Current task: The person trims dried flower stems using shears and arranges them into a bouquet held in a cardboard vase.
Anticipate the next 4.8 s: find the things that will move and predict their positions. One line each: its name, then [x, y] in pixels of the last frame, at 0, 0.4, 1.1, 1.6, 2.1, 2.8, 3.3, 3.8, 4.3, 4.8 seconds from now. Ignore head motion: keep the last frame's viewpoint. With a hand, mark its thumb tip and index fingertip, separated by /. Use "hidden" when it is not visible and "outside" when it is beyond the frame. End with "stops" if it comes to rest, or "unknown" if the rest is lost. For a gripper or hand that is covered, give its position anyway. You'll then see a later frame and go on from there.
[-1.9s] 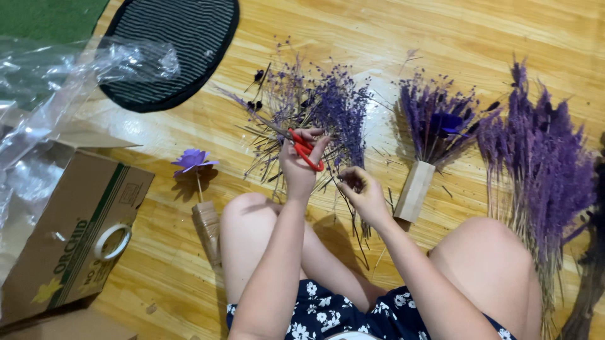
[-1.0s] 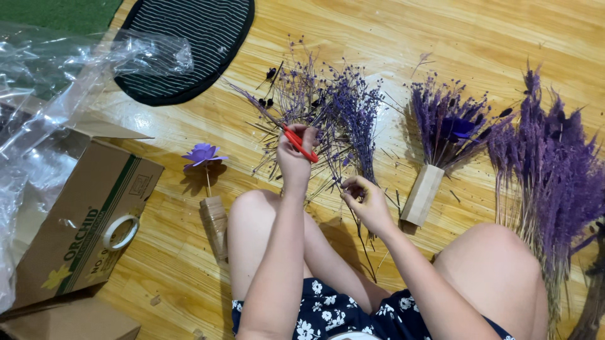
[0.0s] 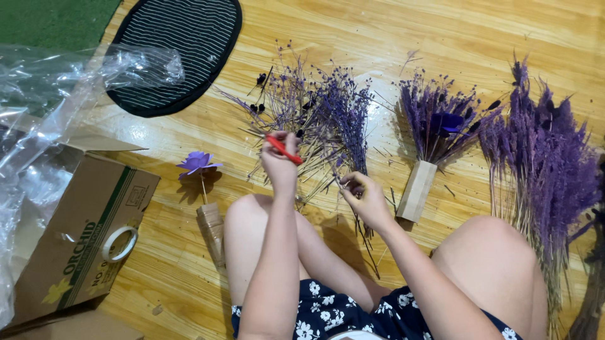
red-handled scissors: [278, 146] [302, 145] [296, 149] [353, 194] [343, 191] [326, 176] [358, 218] [358, 209] [357, 211] [338, 207]
thin dried sprig with purple buds: [353, 209] [352, 210] [354, 191] [392, 128] [397, 130] [389, 136] [392, 126] [389, 131] [386, 131] [383, 138]
left hand: [295, 134]/[287, 134] [329, 145]/[313, 144] [314, 138]/[307, 141] [351, 212]/[338, 200] [352, 197]/[347, 191] [351, 176]/[340, 173] [370, 223]/[369, 235] [372, 218]/[375, 225] [373, 222]/[371, 228] [352, 206]/[352, 216]
right hand: [343, 192]/[340, 181] [341, 194]/[338, 184] [352, 184]/[350, 176] [395, 155]/[393, 153] [387, 158]/[384, 155] [364, 169]/[362, 164] [386, 159]/[387, 147] [378, 159]/[376, 155] [372, 158]/[373, 153] [376, 170]/[374, 164]

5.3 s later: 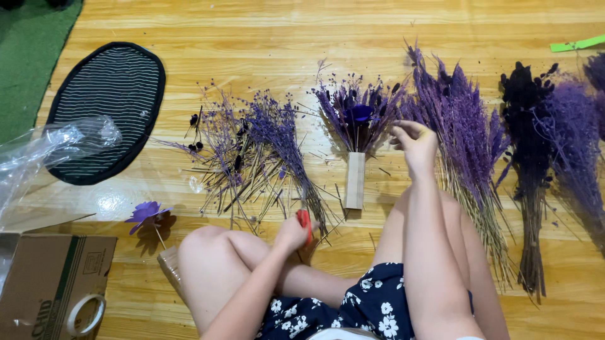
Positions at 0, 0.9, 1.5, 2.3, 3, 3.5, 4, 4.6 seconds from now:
red-handled scissors: [304, 221] [325, 242] stops
purple bouquet with blue rose in cardboard vase: [357, 129] [359, 130] [353, 122] [325, 144] [327, 145] [328, 144] [332, 152] [341, 156]
thin dried sprig with purple buds: [390, 109] [384, 116] [388, 110] [384, 136] [376, 140] [379, 145] [389, 158] hidden
left hand: [322, 226]/[308, 227] [359, 172]/[344, 169] [360, 171]/[344, 169] [337, 191]/[315, 183] [336, 186]/[315, 179] [328, 188]/[310, 177] [328, 190]/[321, 186] [332, 192]/[323, 191]
right hand: [395, 130]/[396, 122] [372, 137]/[376, 133] [369, 135]/[374, 131] [354, 163]/[359, 159] [342, 165]/[345, 163] [339, 169]/[345, 161] [332, 183]/[337, 166] [388, 172]/[387, 169]

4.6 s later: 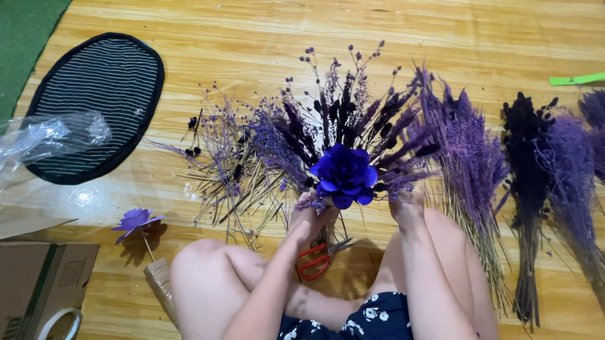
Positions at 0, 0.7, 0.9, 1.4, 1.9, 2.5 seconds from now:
purple bouquet with blue rose in cardboard vase: [344, 170] [349, 173] [349, 174] [332, 154] [339, 154] [343, 160]
thin dried sprig with purple buds: hidden hidden hidden [404, 123] [411, 109] [417, 117]
left hand: [335, 209]/[325, 205] [335, 215]/[327, 207] [339, 216]/[328, 207] [340, 204]/[325, 190] [342, 205]/[327, 188] [338, 206]/[324, 199]
right hand: [389, 189]/[388, 186] [387, 182]/[388, 186] [384, 180]/[385, 187] [369, 170]/[370, 165] [365, 167]/[365, 164] [363, 173]/[365, 163]

